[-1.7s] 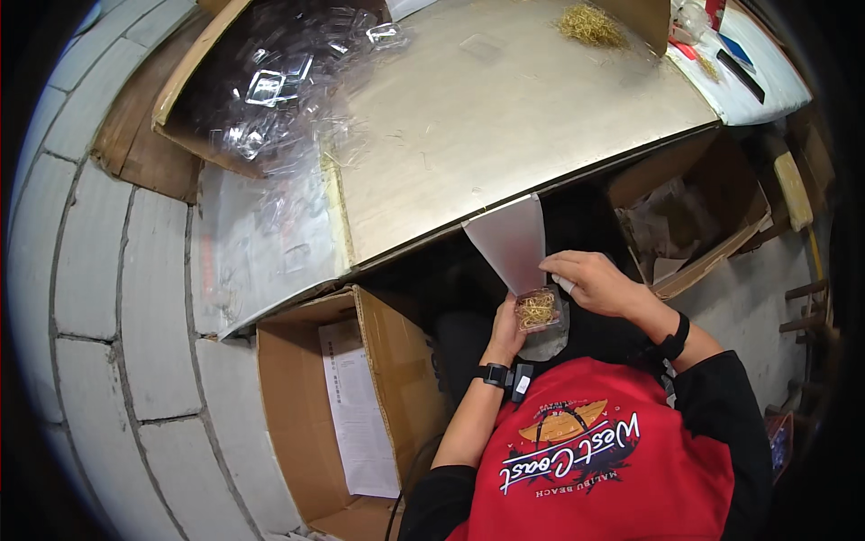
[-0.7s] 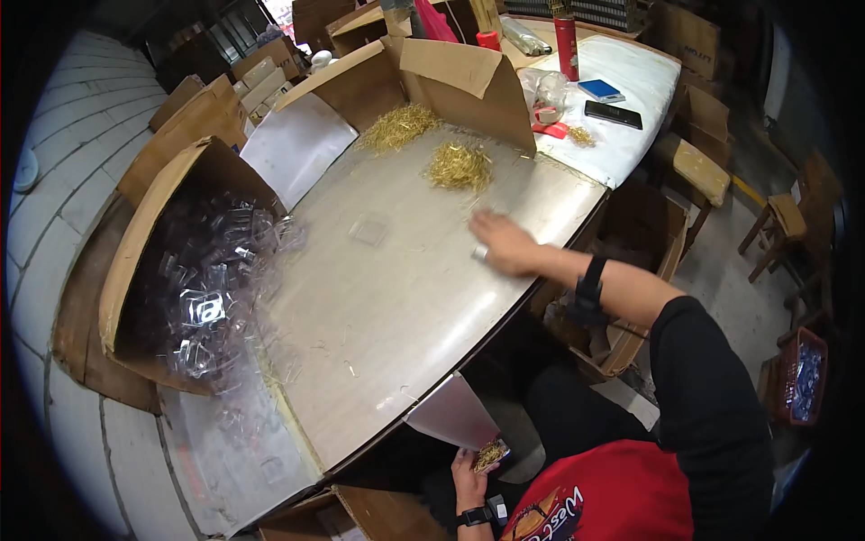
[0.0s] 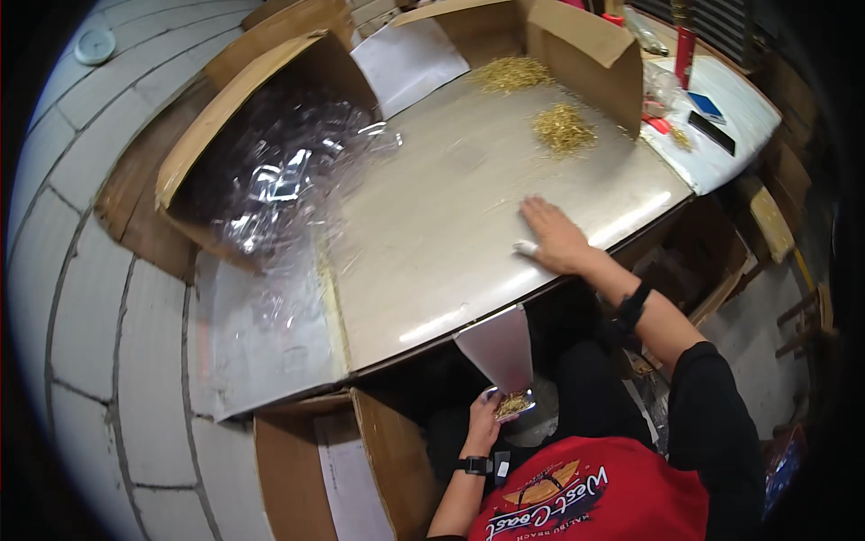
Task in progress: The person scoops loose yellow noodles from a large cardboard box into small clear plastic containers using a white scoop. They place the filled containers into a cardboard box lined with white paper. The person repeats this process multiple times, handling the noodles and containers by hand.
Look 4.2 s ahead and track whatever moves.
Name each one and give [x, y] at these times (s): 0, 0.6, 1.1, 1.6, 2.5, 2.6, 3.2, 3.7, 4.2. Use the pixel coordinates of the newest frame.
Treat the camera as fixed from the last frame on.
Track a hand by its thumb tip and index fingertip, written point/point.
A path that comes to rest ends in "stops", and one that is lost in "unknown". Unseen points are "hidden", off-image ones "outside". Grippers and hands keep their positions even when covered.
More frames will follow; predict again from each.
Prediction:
clear plastic container filled with golden pieces: [514, 403] [516, 401] [527, 388] [525, 409] [505, 409] [505, 406] [502, 406] [384, 426] [366, 446]
left hand: [497, 391]/[505, 387] [490, 387]/[508, 383] [497, 370]/[516, 368] [501, 383]/[525, 386] [487, 391]/[498, 383] [486, 393]/[496, 382] [486, 398]/[495, 381] [336, 414]/[370, 407] [351, 454]/[355, 446]
right hand: [519, 244]/[527, 203] [410, 280]/[394, 261] [455, 324]/[440, 302] [558, 379]/[546, 369] [534, 409]/[510, 396] [534, 402]/[513, 386] [523, 405]/[501, 387] [534, 363]/[514, 348] [565, 278]/[546, 259]

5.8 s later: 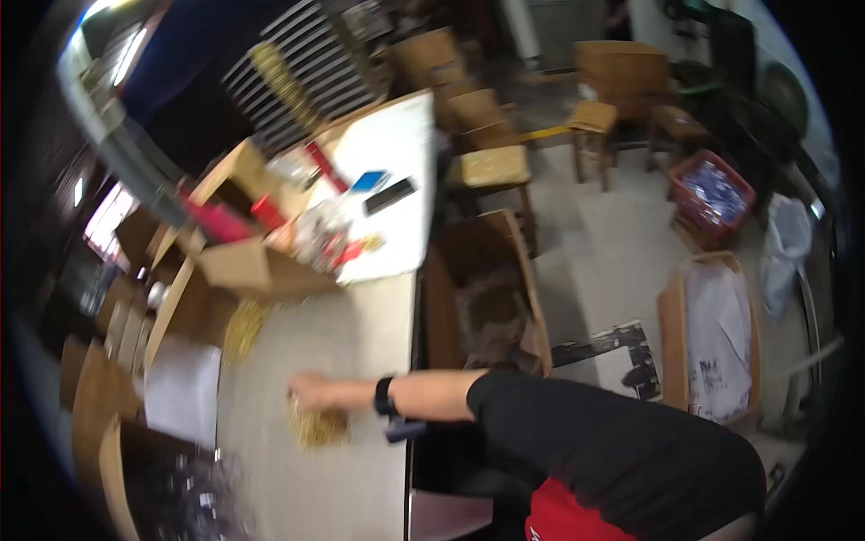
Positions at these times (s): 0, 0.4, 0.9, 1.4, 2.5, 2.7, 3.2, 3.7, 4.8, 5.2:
tangled clump of golden noodle-like pieces: [318, 423] [345, 433] [313, 420] [260, 399] [280, 329] [279, 327] [279, 319] [276, 299] [228, 454] [239, 459]
empty clear plastic container: hidden hidden [340, 538] outside outside outside outside outside outside outside
left hand: outside [284, 431]/[275, 427] [327, 531]/[325, 534] outside outside outside outside outside outside outside
right hand: [312, 390]/[304, 382] [337, 414]/[329, 409] [309, 396]/[309, 395] [269, 391]/[270, 389] [295, 324]/[294, 318] [295, 326]/[294, 323] [295, 316]/[296, 311] [292, 295]/[291, 295] [246, 447]/[244, 446] [252, 457]/[252, 455]

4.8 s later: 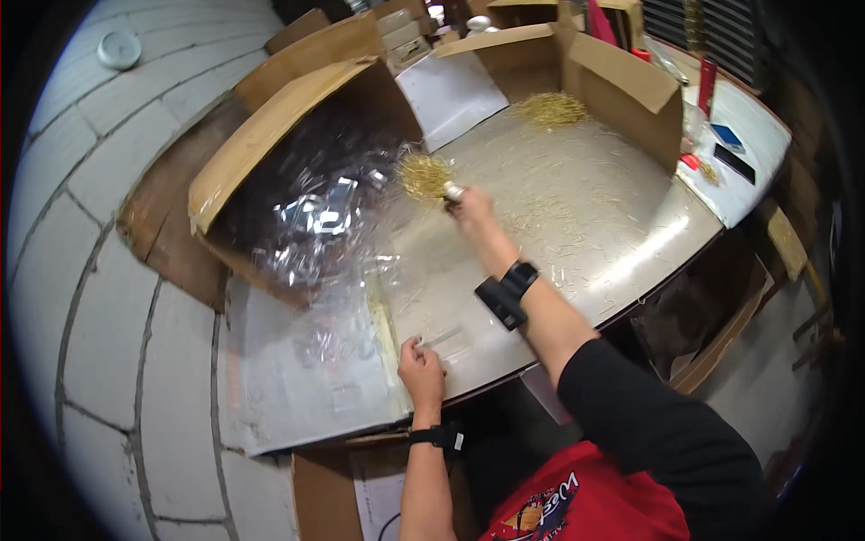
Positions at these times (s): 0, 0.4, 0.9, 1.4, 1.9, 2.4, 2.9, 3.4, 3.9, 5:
tangled clump of golden noodle-like pieces: [424, 177] [423, 191] [555, 150] [601, 129] [512, 135] [464, 212] [484, 209] [530, 176] [451, 249] [545, 193]
empty clear plastic container: [445, 342] [435, 349] [433, 350] [448, 346] [433, 346] [419, 343] stops
left hand: [426, 350]/[419, 338] [418, 357]/[412, 345] [420, 356]/[415, 345] [426, 344]/[423, 338] [422, 364]/[416, 357] [420, 365]/[411, 361] outside [535, 515]/[536, 514] [508, 503]/[508, 504] [517, 531]/[517, 532]
right hand: [451, 186]/[448, 184] [440, 198]/[441, 197] [564, 151]/[567, 151] [611, 137]/[614, 140] [526, 123]/[527, 125] [475, 210]/[477, 210] [497, 191]/[500, 189] [533, 167]/[532, 166] [464, 229]/[460, 231] [549, 174]/[549, 174]

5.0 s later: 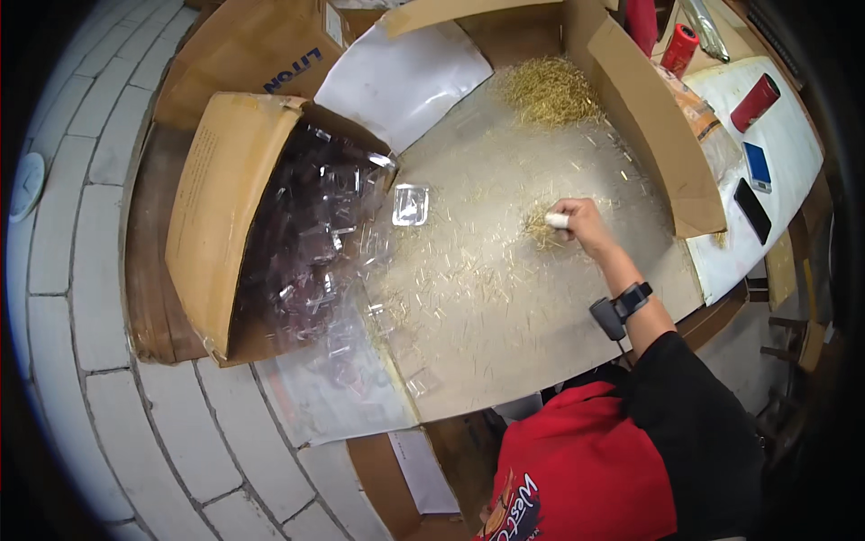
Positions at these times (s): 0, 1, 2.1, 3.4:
tangled clump of golden noodle-like pieces: [543, 226] [529, 307] [496, 333] [496, 333]
left hand: [498, 472]/[499, 471] [502, 482]/[503, 481] [516, 486]/[517, 485] [483, 494]/[486, 487]
right hand: [550, 213]/[550, 217] [525, 308]/[525, 307] [492, 234]/[490, 232] [348, 412]/[350, 410]

